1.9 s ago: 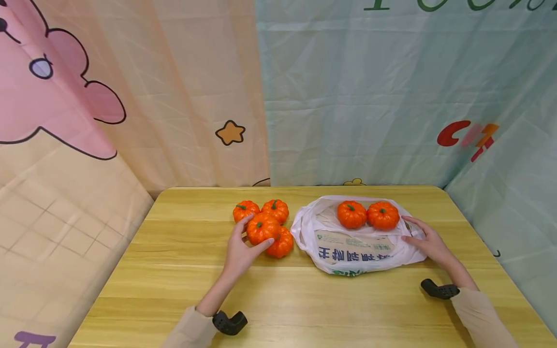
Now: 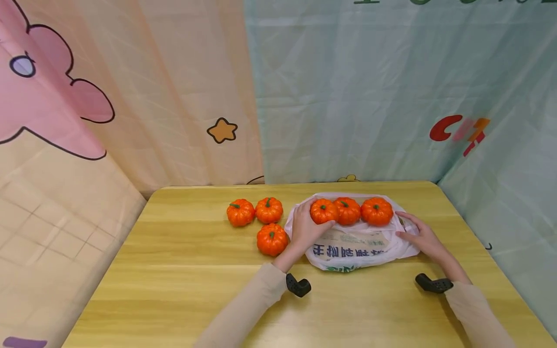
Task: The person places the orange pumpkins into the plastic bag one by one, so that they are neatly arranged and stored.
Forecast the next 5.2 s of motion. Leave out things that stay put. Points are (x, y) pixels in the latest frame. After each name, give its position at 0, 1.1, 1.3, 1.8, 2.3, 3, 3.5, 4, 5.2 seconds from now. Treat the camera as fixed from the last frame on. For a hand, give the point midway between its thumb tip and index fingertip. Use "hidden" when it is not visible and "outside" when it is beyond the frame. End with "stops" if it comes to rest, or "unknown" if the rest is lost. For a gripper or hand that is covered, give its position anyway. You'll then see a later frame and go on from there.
left hand: (324, 209) (322, 212) (321, 212) (319, 212) (319, 212) (316, 211) (292, 201) (255, 198) (234, 207)

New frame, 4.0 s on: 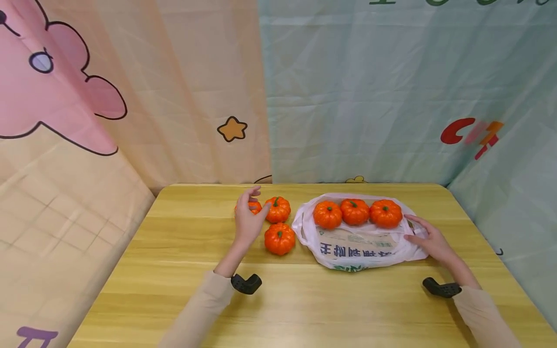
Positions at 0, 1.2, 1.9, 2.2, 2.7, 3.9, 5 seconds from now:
small orange pumpkin: (249, 210) (249, 210) (248, 211) (249, 211) (248, 213) (246, 219) (273, 209)
left hand: (264, 196) (242, 205) (245, 207) (245, 207) (245, 208) (243, 215) (271, 205)

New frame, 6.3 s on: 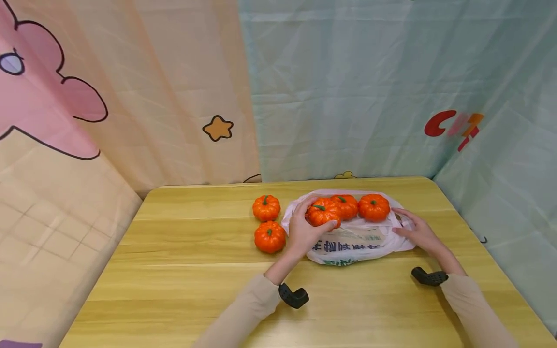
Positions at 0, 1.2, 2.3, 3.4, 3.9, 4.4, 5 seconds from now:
small orange pumpkin: (324, 214) (368, 230) (378, 235) stops
left hand: (325, 209) (370, 226) (379, 232) (379, 232) (379, 232) (371, 226) (345, 222)

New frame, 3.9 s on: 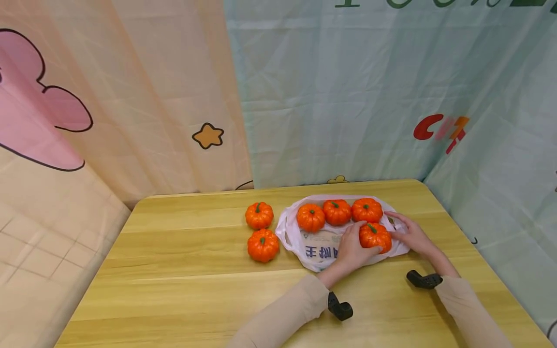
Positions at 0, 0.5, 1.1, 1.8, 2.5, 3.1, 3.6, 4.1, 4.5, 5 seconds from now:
left hand: (373, 236) (365, 231) (339, 227) (300, 237) (260, 238) (262, 242) (262, 244) stops

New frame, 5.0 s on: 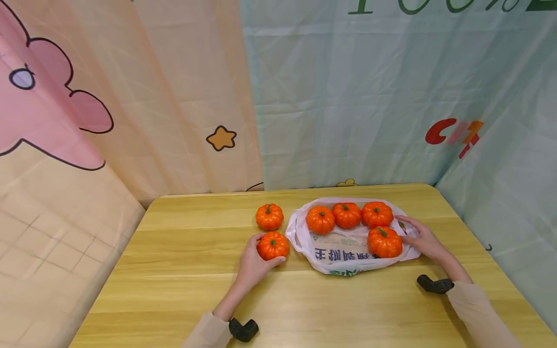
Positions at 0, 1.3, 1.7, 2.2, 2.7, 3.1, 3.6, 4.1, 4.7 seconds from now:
small orange pumpkin: (273, 247) (307, 235) (325, 235) (343, 235) (350, 236) (352, 236) (353, 239) stops
left hand: (273, 247) (307, 235) (325, 233) (345, 234) (351, 234) (354, 234) (353, 238) (353, 239) (348, 244)

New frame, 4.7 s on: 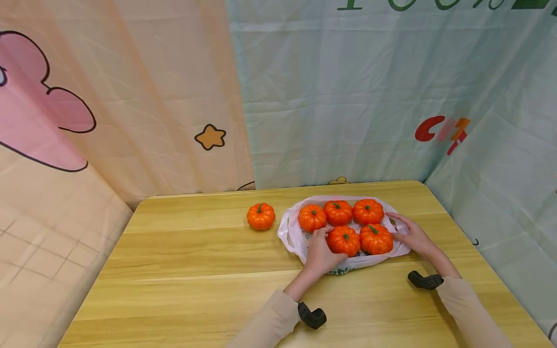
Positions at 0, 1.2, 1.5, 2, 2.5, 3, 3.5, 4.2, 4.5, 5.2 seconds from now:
left hand: (340, 242) (341, 241) (342, 240) (327, 231) (291, 223) (259, 218) (254, 214) (258, 212) (258, 213) (259, 218)

